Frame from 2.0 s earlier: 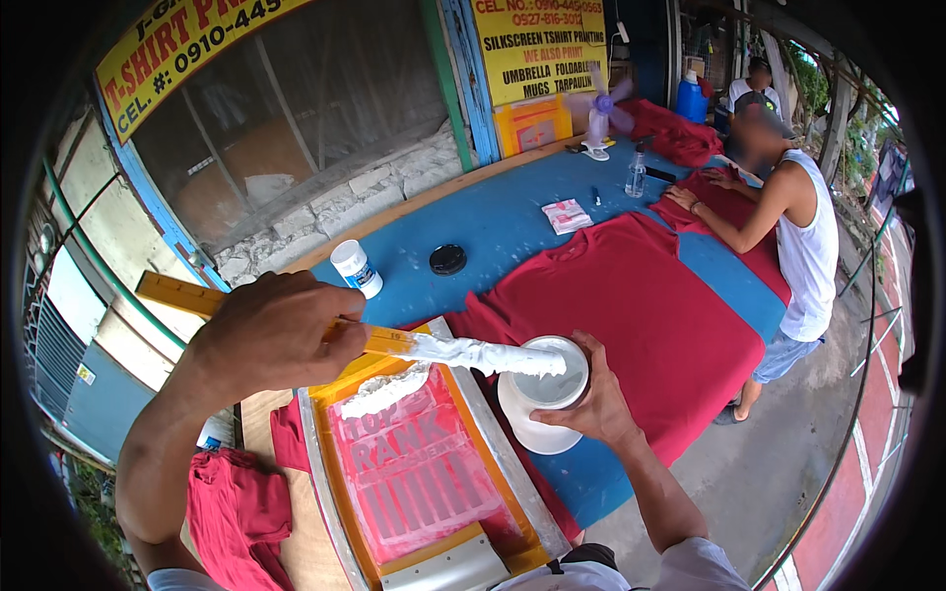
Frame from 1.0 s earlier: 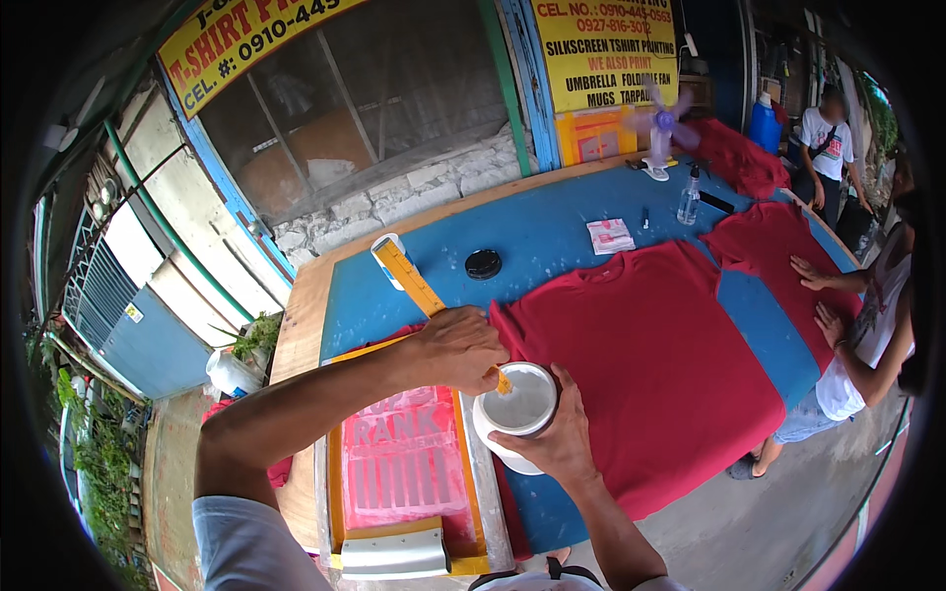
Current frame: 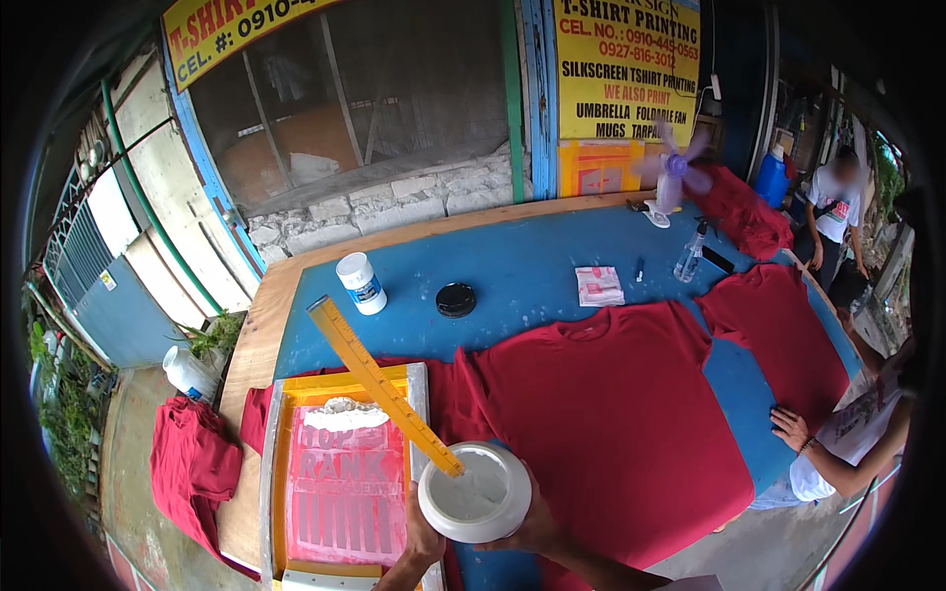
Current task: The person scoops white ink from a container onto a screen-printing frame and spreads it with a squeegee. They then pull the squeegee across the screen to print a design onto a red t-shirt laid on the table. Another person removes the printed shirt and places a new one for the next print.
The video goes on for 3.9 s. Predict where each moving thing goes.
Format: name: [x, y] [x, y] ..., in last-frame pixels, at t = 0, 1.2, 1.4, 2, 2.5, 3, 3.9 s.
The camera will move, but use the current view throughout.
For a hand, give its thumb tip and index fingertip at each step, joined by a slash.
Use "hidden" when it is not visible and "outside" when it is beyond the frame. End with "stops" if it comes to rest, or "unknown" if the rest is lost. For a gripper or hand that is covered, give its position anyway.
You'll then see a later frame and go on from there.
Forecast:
large white ink jar: [475, 495] [509, 275] stops
black jar lid: [455, 300] [455, 300] [455, 300] [446, 295] [515, 322] [518, 308] [512, 233]
left hand: [408, 483]/[443, 468] [461, 266]/[479, 269] [467, 285]/[432, 274] [464, 312]/[416, 280] [537, 362]/[462, 297] [539, 348]/[474, 282] [524, 253]/[484, 201]
right hand: [478, 549]/[512, 458] [510, 317]/[529, 260] [509, 318]/[533, 259] [534, 340]/[564, 286] [564, 324]/[512, 327] [536, 347]/[546, 296] [561, 329]/[569, 308]

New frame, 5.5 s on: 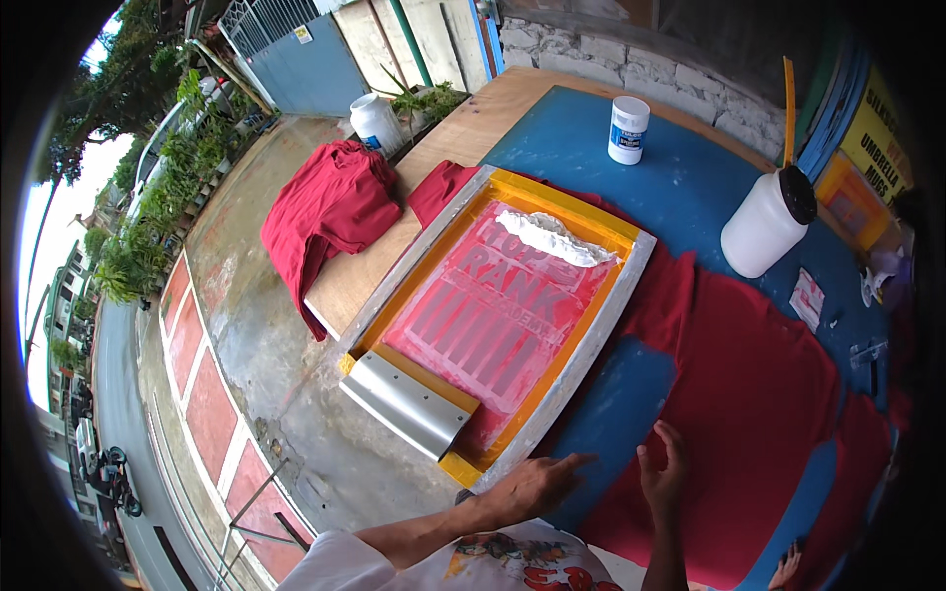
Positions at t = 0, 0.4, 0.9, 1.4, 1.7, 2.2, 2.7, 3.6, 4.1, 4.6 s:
clear spray bottle with black trigger: [866, 353] [866, 353] [866, 353] [866, 353] [866, 353] [866, 353] [866, 353] [865, 347] [840, 335] [790, 248]
left hand: [577, 485]/[591, 456] [395, 444]/[400, 410] [403, 425]/[423, 387] [411, 449]/[426, 395] [436, 447]/[441, 384] [449, 427]/[462, 387] [495, 436]/[526, 406] [654, 437]/[664, 408] [812, 378]/[831, 303] [815, 231]/[799, 208]
right hand: [641, 449]/[657, 427] [532, 483]/[570, 460] [482, 476]/[551, 438] [474, 486]/[535, 441] [494, 492]/[548, 445] [547, 484]/[577, 470] [664, 456]/[688, 450] [850, 340]/[860, 356] [815, 355]/[825, 334] [748, 324]/[745, 267]

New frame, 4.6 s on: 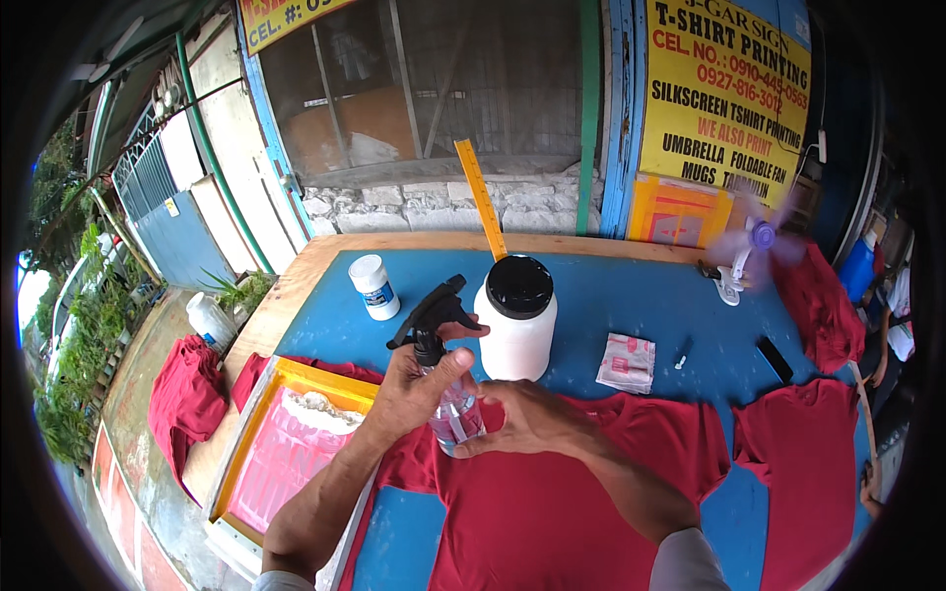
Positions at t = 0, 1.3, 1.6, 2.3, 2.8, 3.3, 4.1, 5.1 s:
black jar lid: [519, 285] [567, 278] [562, 277] [550, 278] [524, 279] [516, 285] stops
clear spray bottle with black trigger: [448, 381] [434, 349] [432, 348] [431, 353] [423, 333] [429, 322] stops
yellow-edged screen-printing frame: [293, 461] [293, 461] [293, 461] [293, 461] [293, 461] [293, 461] [293, 461] [302, 479]
left hand: [467, 351]/[472, 321] [510, 310]/[479, 316] [510, 309]/[477, 319] [505, 319]/[475, 329] [459, 286]/[450, 290] [438, 287]/[427, 282] [349, 432]/[333, 394] [258, 556]/[265, 544]
right hand: [462, 460]/[466, 396] [547, 302]/[604, 249] [542, 302]/[599, 248] [529, 304]/[587, 245] [505, 316]/[560, 237] [502, 321]/[552, 243] [517, 511]/[565, 453] outside/[361, 583]

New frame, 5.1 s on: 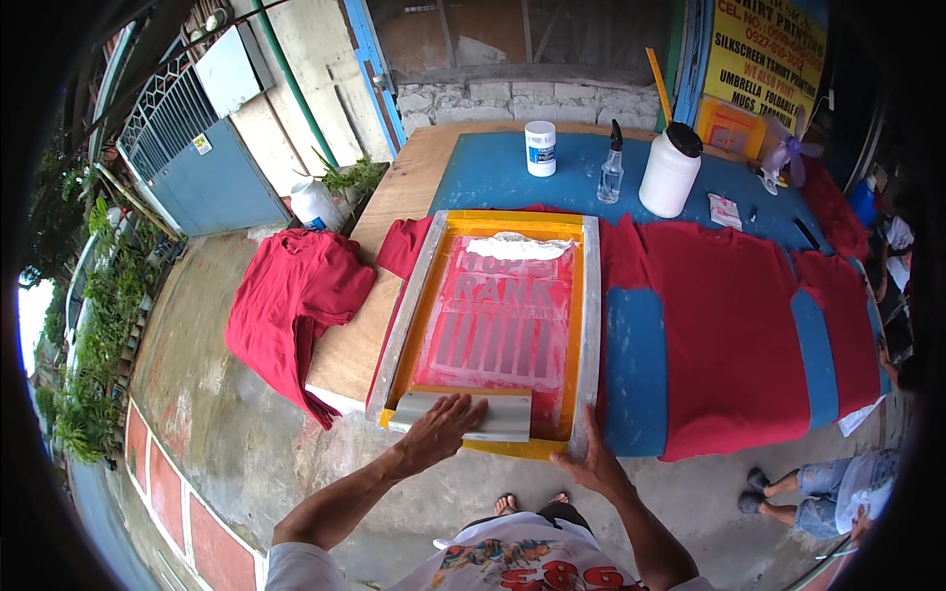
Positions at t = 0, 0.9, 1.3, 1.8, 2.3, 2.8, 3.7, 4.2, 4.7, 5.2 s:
metal-handled squeegee: [461, 414] [513, 240] [503, 275] [477, 394] [470, 410] [487, 363] [509, 252] [486, 370] [479, 393] [469, 416]
left hand: [457, 432]/[482, 403] [508, 240]/[528, 232] [498, 279]/[520, 271] [472, 402]/[500, 384] [465, 420]/[494, 397] [480, 380]/[507, 354] [503, 253]/[525, 244] [479, 378]/[508, 357] [472, 404]/[502, 380] [465, 430]/[493, 402]

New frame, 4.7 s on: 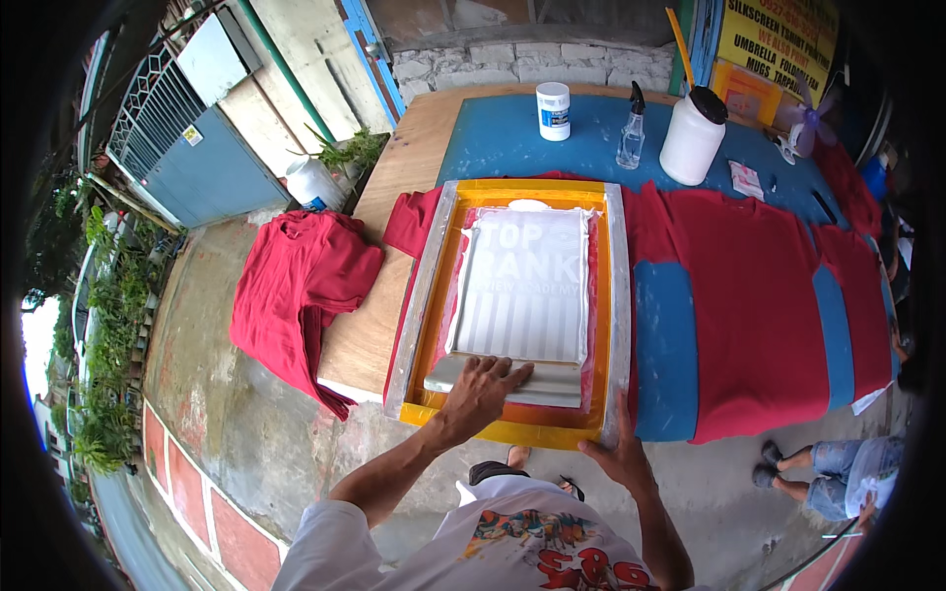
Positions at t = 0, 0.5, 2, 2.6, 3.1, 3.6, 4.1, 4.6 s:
metal-handled squeegee: [504, 380] [492, 412] [519, 268] [501, 398] [516, 396] [727, 412] stops
yellow-edged screen-printing frame: [519, 304] [519, 304] [523, 302] [522, 305] [518, 302] [520, 296] [518, 289] [565, 289]
left hand: [496, 391]/[528, 365] [492, 420]/[520, 391] [516, 252]/[538, 242] [498, 410]/[527, 382] [510, 435]/[531, 386] [396, 374]/[391, 381] [372, 348]/[383, 375] [374, 383]/[383, 372]
right hand: [579, 446]/[623, 391] [578, 450]/[623, 394] [577, 458]/[620, 409] [578, 450]/[622, 394] [585, 453]/[626, 391] [618, 418]/[640, 397] [646, 403]/[652, 393] [699, 406]/[688, 403]

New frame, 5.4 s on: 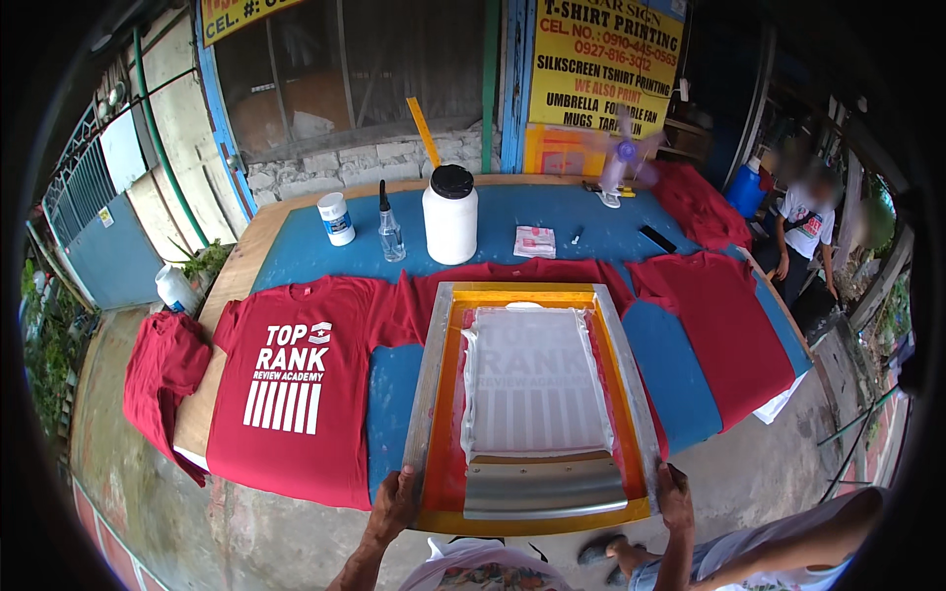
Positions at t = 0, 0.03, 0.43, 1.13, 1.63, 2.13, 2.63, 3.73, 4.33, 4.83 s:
metal-handled squeegee: [544, 486] [544, 486] [544, 486] [544, 486] [544, 486] [544, 486] [532, 472] [516, 403] [496, 307] [500, 388]
yellow-edged screen-printing frame: [532, 399] [534, 395] [535, 367] [537, 369] [534, 371] stops
left hand: [404, 468]/[407, 491] [410, 464]/[411, 487] [431, 446]/[425, 471] [448, 456]/[439, 466] [440, 454]/[434, 475] [458, 456]/[439, 467] [549, 480]/[573, 446] [536, 396]/[559, 366] [500, 303]/[520, 284] [520, 378]/[537, 356]
right hand: [666, 465]/[651, 472] [667, 459]/[651, 465] [662, 422]/[653, 428] [655, 428]/[649, 433] [649, 433]/[647, 437] [647, 437]/[646, 440] [633, 471]/[650, 419] [627, 481]/[650, 426] [629, 483]/[651, 430] [628, 474]/[650, 423]

